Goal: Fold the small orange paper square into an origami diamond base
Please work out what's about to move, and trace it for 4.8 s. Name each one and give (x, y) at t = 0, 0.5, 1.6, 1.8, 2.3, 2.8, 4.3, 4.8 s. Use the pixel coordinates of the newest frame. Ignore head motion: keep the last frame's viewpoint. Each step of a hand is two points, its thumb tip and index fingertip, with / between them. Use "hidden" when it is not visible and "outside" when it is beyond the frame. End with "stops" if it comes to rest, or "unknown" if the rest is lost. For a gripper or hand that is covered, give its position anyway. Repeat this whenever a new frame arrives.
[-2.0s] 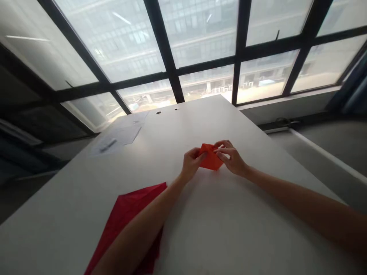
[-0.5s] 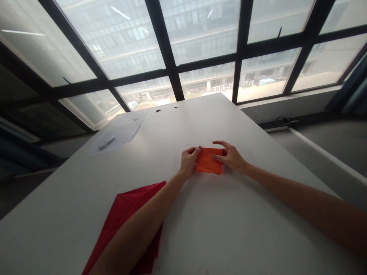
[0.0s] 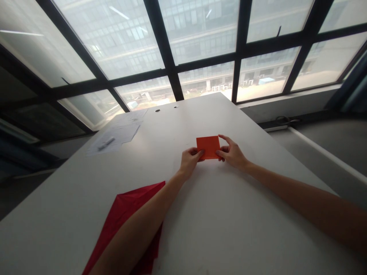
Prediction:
small orange origami paper: (208, 147) (209, 149) (211, 157) (211, 159) stops
left hand: (205, 150)/(203, 151) (201, 150)/(196, 139) (206, 157)/(210, 146) (209, 160)/(210, 149) (211, 163)/(214, 160) (212, 165)/(215, 160) (213, 164)/(213, 151) (213, 165)/(213, 151)
right hand: (215, 152)/(218, 136) (218, 150)/(217, 136) (212, 166)/(210, 152) (213, 168)/(209, 152) (219, 153)/(216, 146) (220, 154)/(216, 148) (216, 157)/(210, 147) (216, 164)/(216, 150)

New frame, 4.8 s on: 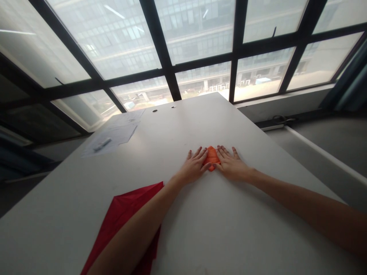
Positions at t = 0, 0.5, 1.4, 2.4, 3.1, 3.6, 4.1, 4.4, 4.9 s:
left hand: (211, 164)/(211, 151) (209, 163)/(214, 159) (213, 166)/(217, 153) (214, 170)/(212, 151) (206, 160)/(211, 150) (204, 158)/(206, 150) (204, 153)/(202, 151) (203, 157)/(200, 153) (207, 159)/(203, 152)
right hand: (214, 164)/(213, 150) (218, 153)/(212, 149) (215, 161)/(215, 162) (210, 166)/(208, 151) (209, 165)/(207, 152) (215, 157)/(213, 154) (212, 160)/(211, 158) (212, 158)/(211, 159) (214, 158)/(212, 154)

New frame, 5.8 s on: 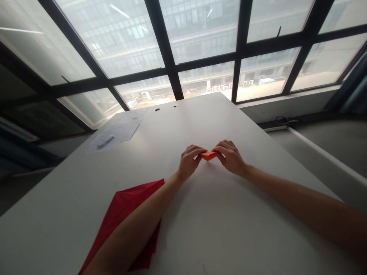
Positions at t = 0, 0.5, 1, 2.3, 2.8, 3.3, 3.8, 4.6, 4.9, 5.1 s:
left hand: (206, 154)/(208, 152) (206, 154)/(209, 155) (212, 162)/(209, 160) (212, 162)/(215, 152) (205, 158)/(203, 149) (206, 159)/(208, 154) (208, 158)/(211, 153) (209, 160)/(213, 152) (210, 159)/(214, 153) (210, 159)/(212, 155)
right hand: (214, 153)/(212, 154) (216, 152)/(213, 154) (214, 159)/(213, 160) (217, 153)/(218, 149) (217, 154)/(216, 149) (218, 154)/(214, 151) (217, 156)/(212, 158) (218, 155)/(215, 149) (221, 150)/(217, 150) (218, 157)/(217, 157)

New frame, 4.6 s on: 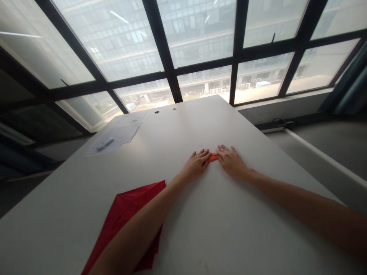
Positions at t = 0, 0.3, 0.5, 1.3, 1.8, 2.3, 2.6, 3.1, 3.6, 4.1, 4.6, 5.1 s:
left hand: (209, 161)/(213, 153) (210, 161)/(214, 155) (209, 161)/(212, 157) (206, 159)/(208, 159) (207, 159)/(208, 159) (208, 160)/(214, 155) (209, 160)/(214, 156) (207, 162)/(217, 157) (207, 163)/(220, 157) (208, 164)/(220, 156) (196, 153)/(199, 146) (209, 163)/(207, 162)
right hand: (218, 156)/(214, 151) (220, 151)/(217, 151) (218, 158)/(216, 158) (218, 156)/(216, 155) (221, 149)/(217, 148) (220, 167)/(220, 164) (219, 166)/(218, 159) (218, 169)/(219, 161) (217, 169)/(218, 162) (217, 167)/(218, 157) (216, 168)/(218, 161) (214, 157)/(215, 152)

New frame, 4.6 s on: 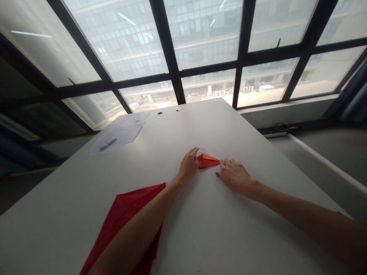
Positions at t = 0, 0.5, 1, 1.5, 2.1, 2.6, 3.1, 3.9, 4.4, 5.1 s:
small orange origami paper: (208, 161) (209, 160) (213, 156) (213, 161) (210, 161) (210, 164) (211, 163) (216, 167) (211, 166) (216, 156)
left hand: (197, 156)/(201, 149) (211, 166)/(209, 165) (208, 163)/(212, 164) (207, 159)/(207, 161) (204, 159)/(207, 155) (204, 157)/(206, 160) (203, 152)/(207, 151) (209, 157)/(211, 154) (205, 156)/(205, 158) (214, 161)/(215, 151)
right hand: (217, 172)/(220, 164) (216, 160)/(216, 156) (222, 154)/(221, 145) (220, 153)/(217, 151) (220, 157)/(220, 159) (218, 159)/(222, 162) (218, 159)/(217, 158) (221, 157)/(212, 154) (222, 165)/(212, 158) (219, 154)/(219, 154)

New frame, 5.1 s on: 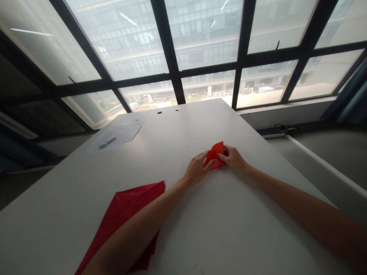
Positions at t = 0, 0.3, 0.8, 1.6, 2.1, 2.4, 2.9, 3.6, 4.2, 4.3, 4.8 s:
small orange origami paper: (215, 156) (217, 160) (216, 160) (213, 160) (209, 162) (210, 161) (212, 161) (212, 158) (209, 157) (210, 160) (210, 156)
left hand: (212, 160)/(214, 151) (211, 165)/(220, 160) (218, 171)/(221, 158) (209, 161)/(212, 157) (204, 156)/(206, 154) (207, 163)/(206, 156) (207, 164)/(206, 160) (207, 159)/(207, 153) (204, 152)/(204, 150) stops
right hand: (218, 154)/(218, 153) (225, 151)/(221, 141) (219, 160)/(213, 152) (218, 160)/(213, 152) (217, 161)/(210, 156) (216, 161)/(211, 156) (217, 158)/(214, 155) (219, 158)/(215, 152) (216, 159)/(215, 160) (215, 160)/(213, 159) (214, 161)/(211, 150)

